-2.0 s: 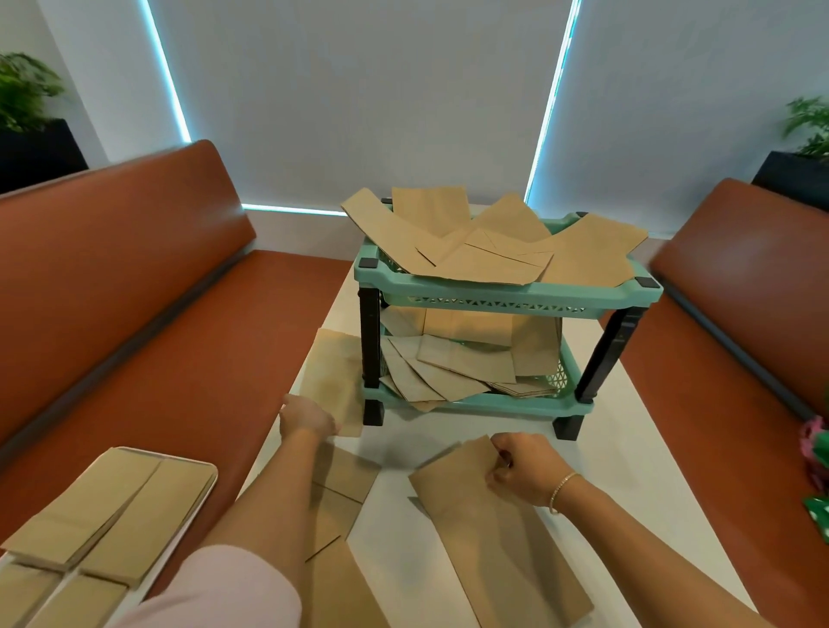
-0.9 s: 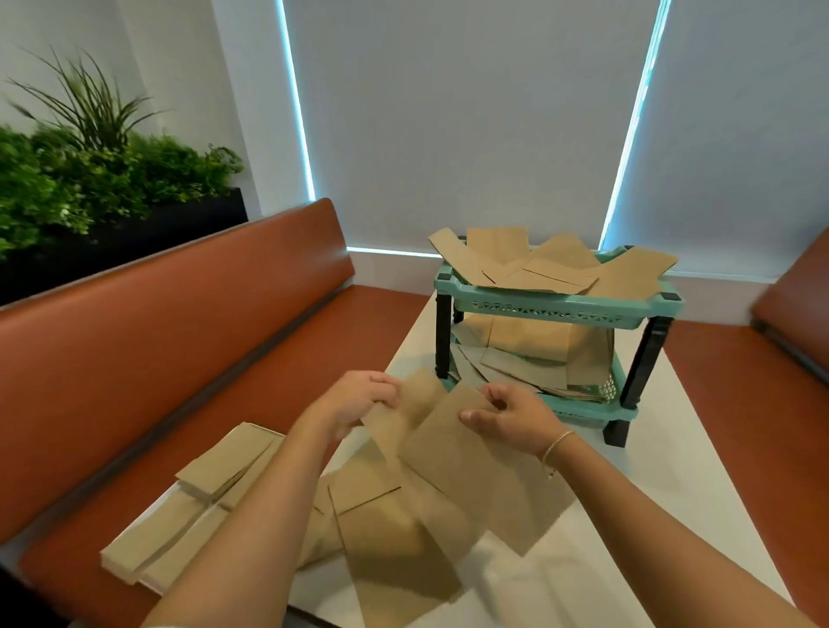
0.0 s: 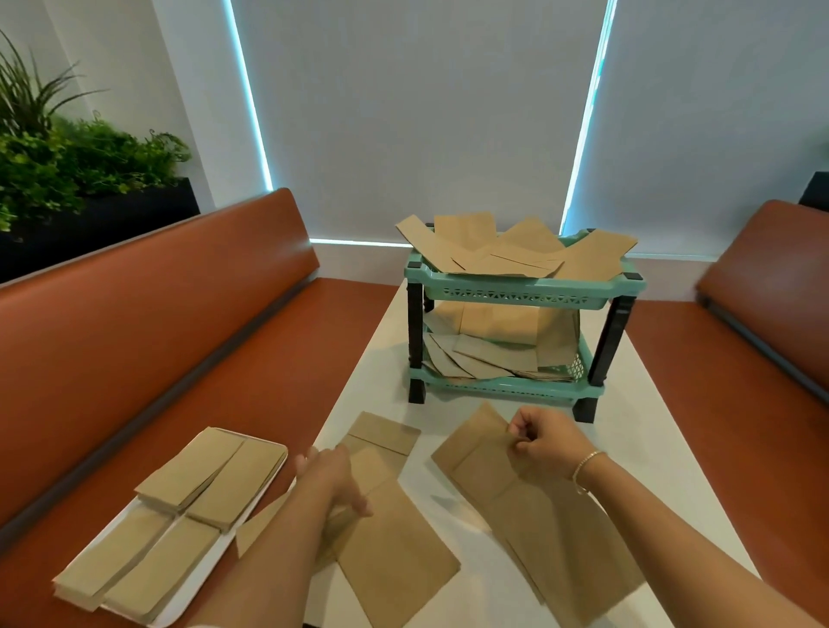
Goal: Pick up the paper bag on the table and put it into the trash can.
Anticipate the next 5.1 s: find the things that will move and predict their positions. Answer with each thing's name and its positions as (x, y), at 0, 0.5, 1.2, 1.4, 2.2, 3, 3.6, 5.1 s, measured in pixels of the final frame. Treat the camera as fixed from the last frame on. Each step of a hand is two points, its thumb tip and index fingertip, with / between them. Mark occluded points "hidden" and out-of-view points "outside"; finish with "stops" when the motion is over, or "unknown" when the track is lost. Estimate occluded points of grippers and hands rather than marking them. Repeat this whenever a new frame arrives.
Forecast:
bunch of brown paper bags: (544, 515) (559, 499) outside outside outside hidden hidden hidden
brown paper bag: (389, 541) (450, 468) (756, 589) hidden hidden hidden hidden hidden
brown paper bag: (369, 453) (369, 453) (369, 453) (369, 453) (369, 453) (369, 453) (371, 477) (486, 469)
brown paper bag: hidden hidden hidden hidden hidden (266, 526) (266, 526) (342, 534)
left hand: (374, 504)/(345, 454) (472, 436)/(476, 427) outside/(807, 475) outside (826, 541)/(819, 536) (719, 442)/(716, 439) (393, 450)/(350, 428) (376, 510)/(349, 467)
right hand: (520, 446)/(512, 442) (541, 441)/(542, 414) outside outside outside (764, 451)/(749, 444) (541, 414)/(530, 412) (510, 417)/(506, 414)

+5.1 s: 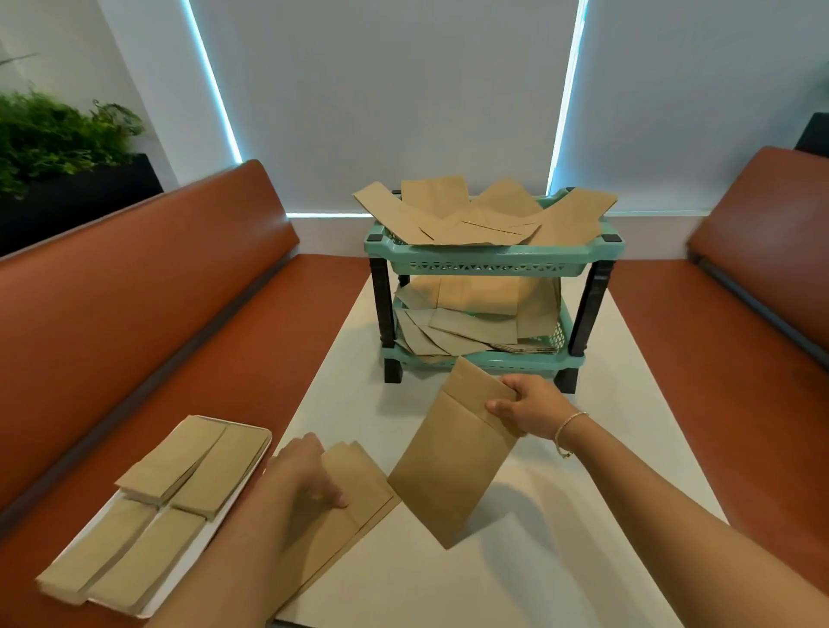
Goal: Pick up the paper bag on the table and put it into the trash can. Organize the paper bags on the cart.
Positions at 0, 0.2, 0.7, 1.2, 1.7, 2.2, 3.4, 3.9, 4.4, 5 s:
brown paper bag: (456, 453) (473, 453) (487, 496) (555, 535) (708, 588) outside outside hidden hidden hidden
brown paper bag: (324, 518) (329, 503) (398, 510) (451, 527) (529, 563) (765, 598) hidden hidden hidden hidden
brown paper bag: (356, 524) (356, 524) (356, 524) (366, 518) (528, 541) outside hidden hidden hidden hidden
left hand: (349, 498)/(322, 455) (355, 478)/(334, 442) (456, 419)/(448, 421) (400, 515)/(354, 454) (575, 495)/(564, 481) (798, 501)/(776, 475) (783, 492)/(782, 480) (660, 400)/(658, 389) (500, 311)/(506, 298) (428, 265)/(423, 242)
right hand: (483, 396)/(479, 393) (497, 400)/(496, 398) (485, 419)/(496, 419) (546, 447)/(530, 416) (667, 490)/(667, 491) outside (809, 599)/(782, 587) (736, 402)/(714, 398) (573, 266)/(559, 256) (491, 230)/(483, 232)

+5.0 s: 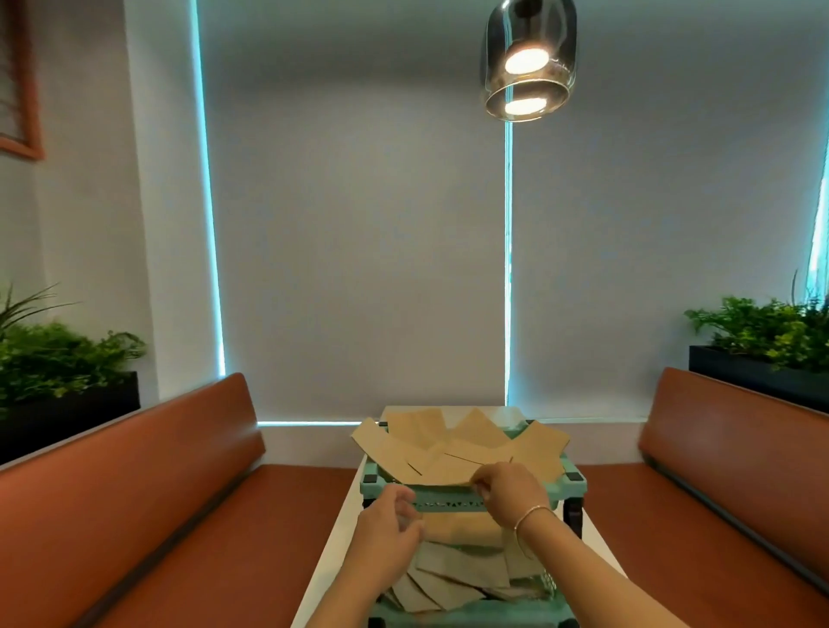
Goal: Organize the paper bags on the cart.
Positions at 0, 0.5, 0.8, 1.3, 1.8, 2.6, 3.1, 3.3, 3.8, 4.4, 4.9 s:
stack of brown paper bags: (460, 465) (449, 424) (427, 423) (412, 432) (419, 427) (419, 438) (416, 445) (413, 447) (411, 449) (416, 451) (408, 454)
brown paper bag: (539, 451) (539, 451) (539, 451) (539, 451) (539, 451) (539, 451) (539, 451) (539, 451) (527, 462) (499, 421) (438, 395)
left hand: (424, 515)/(418, 491) (419, 431)/(391, 406) (423, 404)/(409, 390) (403, 413)/(400, 405) (406, 405)/(405, 404) (409, 410)/(410, 410) (409, 413)/(410, 412) (408, 414)/(410, 410) (411, 418)/(411, 411) (407, 415)/(408, 411) (401, 417)/(406, 413)
right hand: (474, 475)/(467, 474) (477, 370)/(471, 375) (458, 342)/(451, 347) (458, 391)/(464, 384) (465, 464)/(468, 462) (479, 490)/(479, 457) (484, 484)/(479, 453) (474, 482)/(472, 457) (476, 474)/(469, 453) (494, 390)/(485, 391) (449, 351)/(442, 353)

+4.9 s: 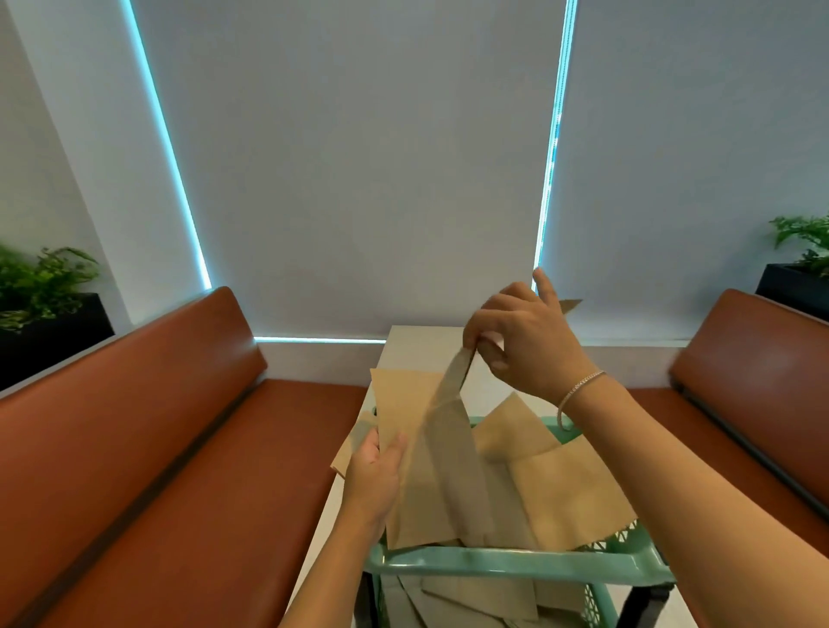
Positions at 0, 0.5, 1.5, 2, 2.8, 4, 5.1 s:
stack of brown paper bags: (414, 456) (415, 450) (419, 455) (426, 455) (427, 456) (431, 474) (421, 413)
brown paper bag: (464, 434) (419, 444) hidden hidden hidden hidden hidden
brown paper bag: (570, 492) (570, 492) (570, 492) (602, 489) (624, 488) (450, 440) (432, 422)
left hand: (403, 429)/(411, 423) (386, 423)/(402, 420) (401, 426)/(402, 417) (403, 430)/(407, 418) (404, 429)/(405, 418) (403, 426)/(413, 421) (394, 385)/(394, 382)
right hand: (482, 342)/(471, 347) (472, 433)/(467, 440) (450, 437)/(452, 401) (520, 531)/(513, 473) (525, 438)/(516, 433) (478, 420)/(464, 411) (491, 408)/(474, 412)

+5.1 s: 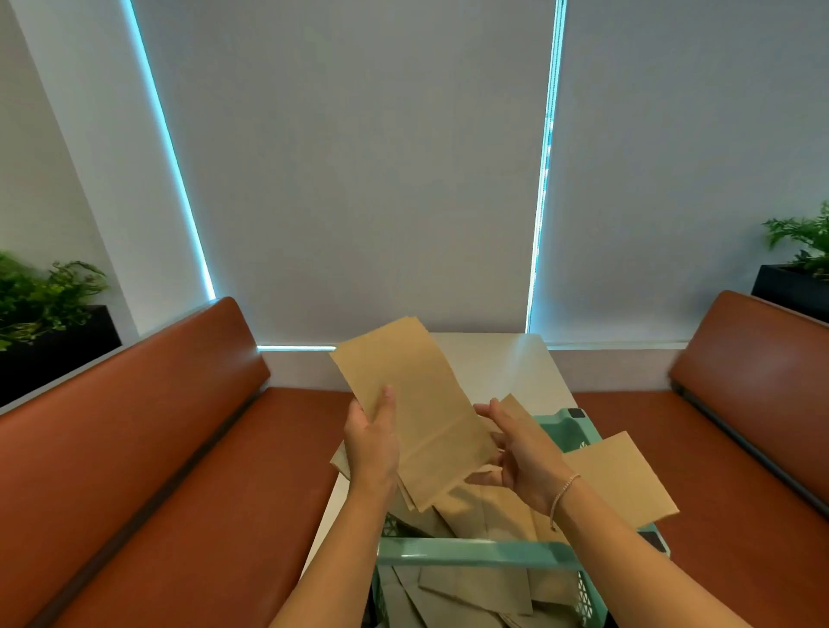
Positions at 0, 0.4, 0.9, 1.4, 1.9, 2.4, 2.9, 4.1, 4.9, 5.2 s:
stack of brown paper bags: (414, 410) (419, 404) (424, 437) (417, 439) (426, 467) (415, 435) (422, 429) (421, 426) (419, 428) (414, 425)
brown paper bag: (609, 486) (609, 486) (604, 486) (600, 485) (418, 381) (415, 433) hidden hidden hidden hidden
left hand: (389, 384)/(388, 382) (408, 389)/(391, 377) (409, 430)/(403, 409) (395, 426)/(396, 411) (391, 422)/(404, 414) (356, 407)/(383, 404) (386, 411)/(395, 400) (404, 422)/(397, 409) (400, 424)/(393, 411) (396, 421)/(391, 410)
right hand: (481, 405)/(465, 410) (464, 434)/(457, 405) (509, 516)/(502, 462) (522, 461)/(510, 450) (463, 379)/(452, 360) (462, 451)/(445, 441) (453, 425)/(451, 410) (465, 403)/(460, 398) (456, 459)/(473, 468) (460, 453)/(462, 453)

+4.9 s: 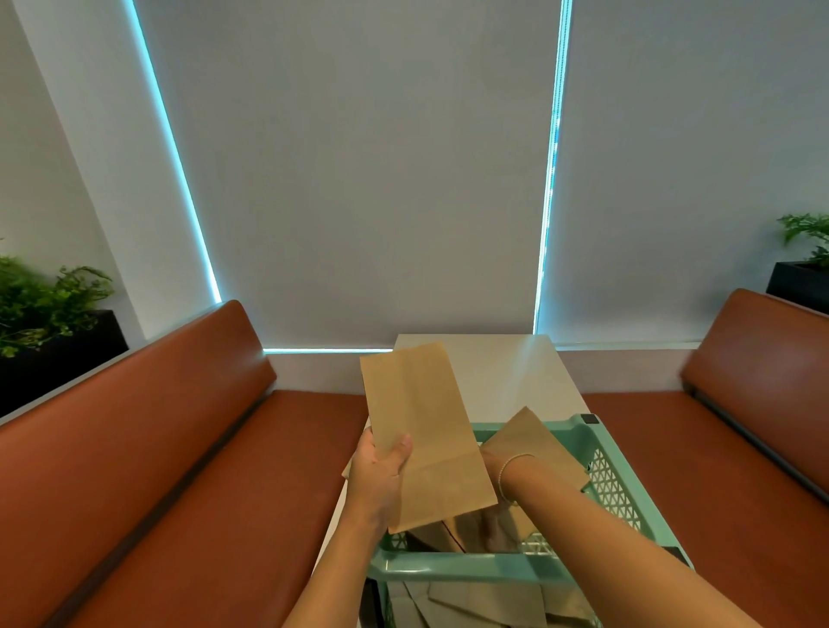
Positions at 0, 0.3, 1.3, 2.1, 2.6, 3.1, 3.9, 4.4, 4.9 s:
stack of brown paper bags: (427, 436) (422, 433) (426, 464) (418, 443) (410, 429) (414, 430) (423, 449) (403, 425) (406, 428)
brown paper bag: (490, 521) (485, 521) (454, 348) (418, 444) hidden hidden hidden hidden hidden
brown paper bag: (538, 456) (538, 456) (538, 456) (538, 456) (538, 456) (536, 471) (425, 435) hidden hidden
left hand: (407, 432)/(401, 419) (403, 430)/(398, 418) (399, 425)/(401, 418) (398, 424)/(402, 412) (383, 427)/(383, 411) (386, 425)/(386, 412) (376, 422)/(390, 412) (383, 425)/(379, 413) (384, 425)/(381, 413)
right hand: (465, 468)/(483, 477) (470, 461)/(472, 461) (485, 364)/(489, 341) (425, 445)/(450, 393) (463, 519)/(451, 474) (461, 490)/(453, 456) (489, 438)/(465, 453) (498, 433)/(466, 415) (460, 531)/(470, 471)

